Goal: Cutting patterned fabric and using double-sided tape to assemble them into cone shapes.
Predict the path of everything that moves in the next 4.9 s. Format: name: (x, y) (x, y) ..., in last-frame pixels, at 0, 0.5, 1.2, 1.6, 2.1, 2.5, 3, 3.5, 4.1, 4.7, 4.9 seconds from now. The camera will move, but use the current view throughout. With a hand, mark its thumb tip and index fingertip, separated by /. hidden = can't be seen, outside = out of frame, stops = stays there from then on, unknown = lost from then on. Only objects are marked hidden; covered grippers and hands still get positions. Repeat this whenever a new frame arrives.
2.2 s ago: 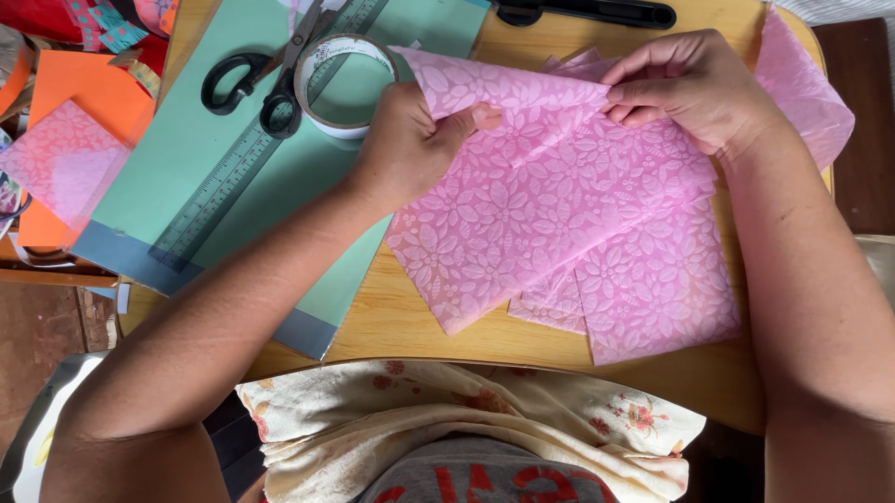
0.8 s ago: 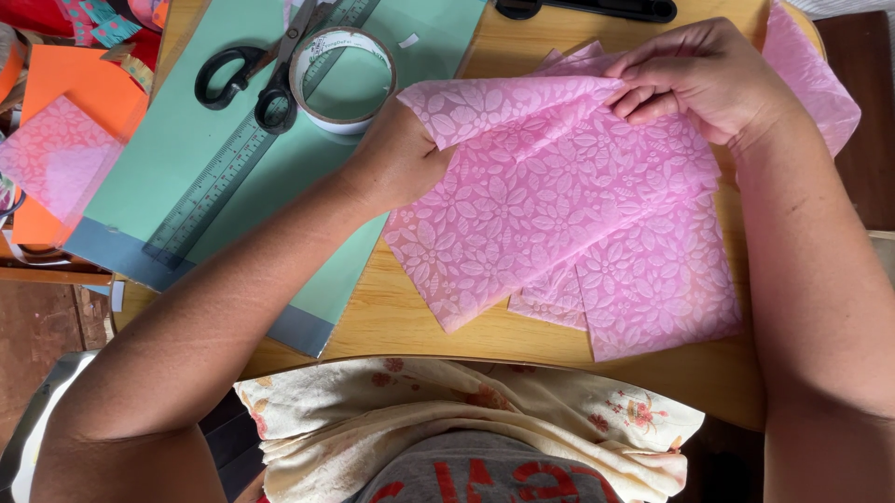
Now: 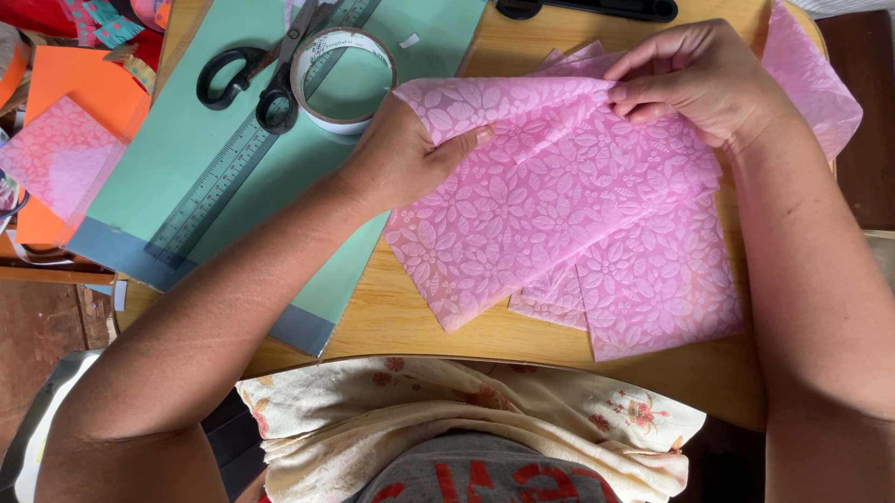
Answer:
pink floral fabric cone: (496, 105) (495, 101) (496, 98) (494, 99) (500, 120) (511, 128) (514, 131) (518, 136) stops
left hand: (489, 131)/(504, 104) (488, 124)/(499, 110) (481, 121)/(494, 118) (481, 121)/(498, 110) (455, 145)/(482, 125) (446, 154)/(458, 164) (462, 155)/(455, 171) (454, 147)/(453, 177) (462, 158)/(460, 175) (451, 180)/(449, 177) (457, 183)/(450, 175)
right hand: (608, 98)/(606, 74) (616, 81)/(612, 69) (610, 90)/(615, 66) (613, 88)/(618, 67) (613, 87)/(620, 70) (616, 85)/(622, 72) (624, 78)/(620, 75) (611, 88)/(618, 70) (605, 93)/(610, 88) (564, 108)/(592, 95) (556, 132)/(597, 112)

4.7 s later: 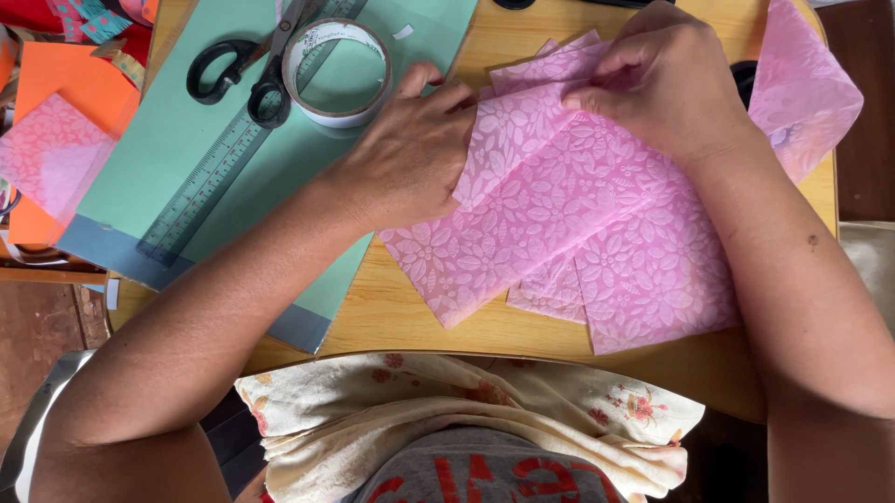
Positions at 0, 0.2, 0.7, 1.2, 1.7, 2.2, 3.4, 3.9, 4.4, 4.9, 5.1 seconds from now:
pink floral fabric cone: (513, 133) (512, 131) (525, 78) (543, 70) (561, 51) (590, 23) (594, 19) (558, 32) (545, 51) (487, 9) (492, 9)
left hand: (447, 174)/(445, 171) (453, 177)/(445, 169) (497, 124)/(515, 104) (535, 42)/(526, 78) outside/(501, 5) (542, 24)/(538, 33) (563, 29)/outside (572, 52)/(553, 0) (562, 67)/(538, 63) outside outside
right hand: (561, 100)/(588, 86) (552, 124)/(594, 104) (636, 85)/(621, 10) (585, 57)/(554, 114) (598, 43)/(557, 85) (550, 109)/(564, 40) (595, 70)/(562, 77) (595, 41)/(534, 112) (575, 53)/(506, 110) (553, 84)/(556, 127) (579, 64)/(566, 117)

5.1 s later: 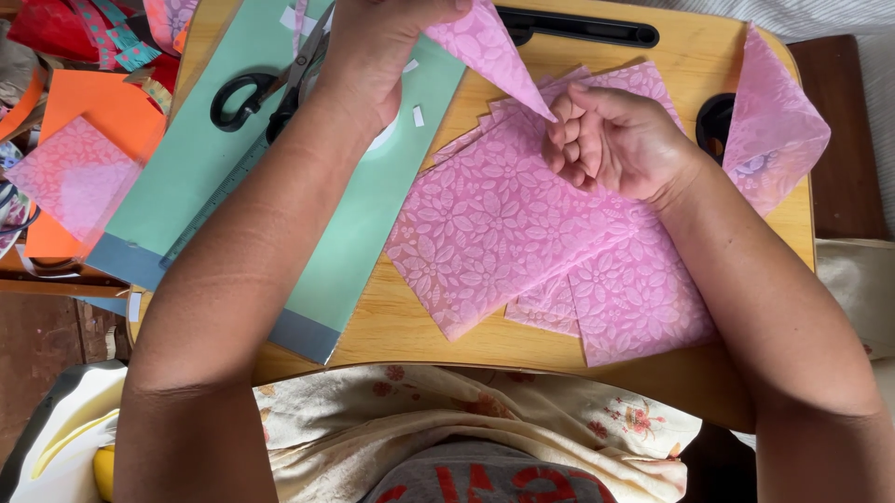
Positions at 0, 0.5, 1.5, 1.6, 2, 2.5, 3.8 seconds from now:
pink floral fabric cone: (489, 49) (485, 54) (608, 31) (604, 32) (544, 36) (500, 88) (500, 88)
white double-sided tape roll: (350, 101) (350, 101) (350, 101) (350, 101) (350, 101) (354, 93) (479, 64)
right hand: (569, 94)/(558, 142) (536, 122)/(531, 150) (574, 73)/outside (568, 75)/outside (582, 58)/(580, 72) (589, 63)/(590, 79) (538, 126)/(527, 69)

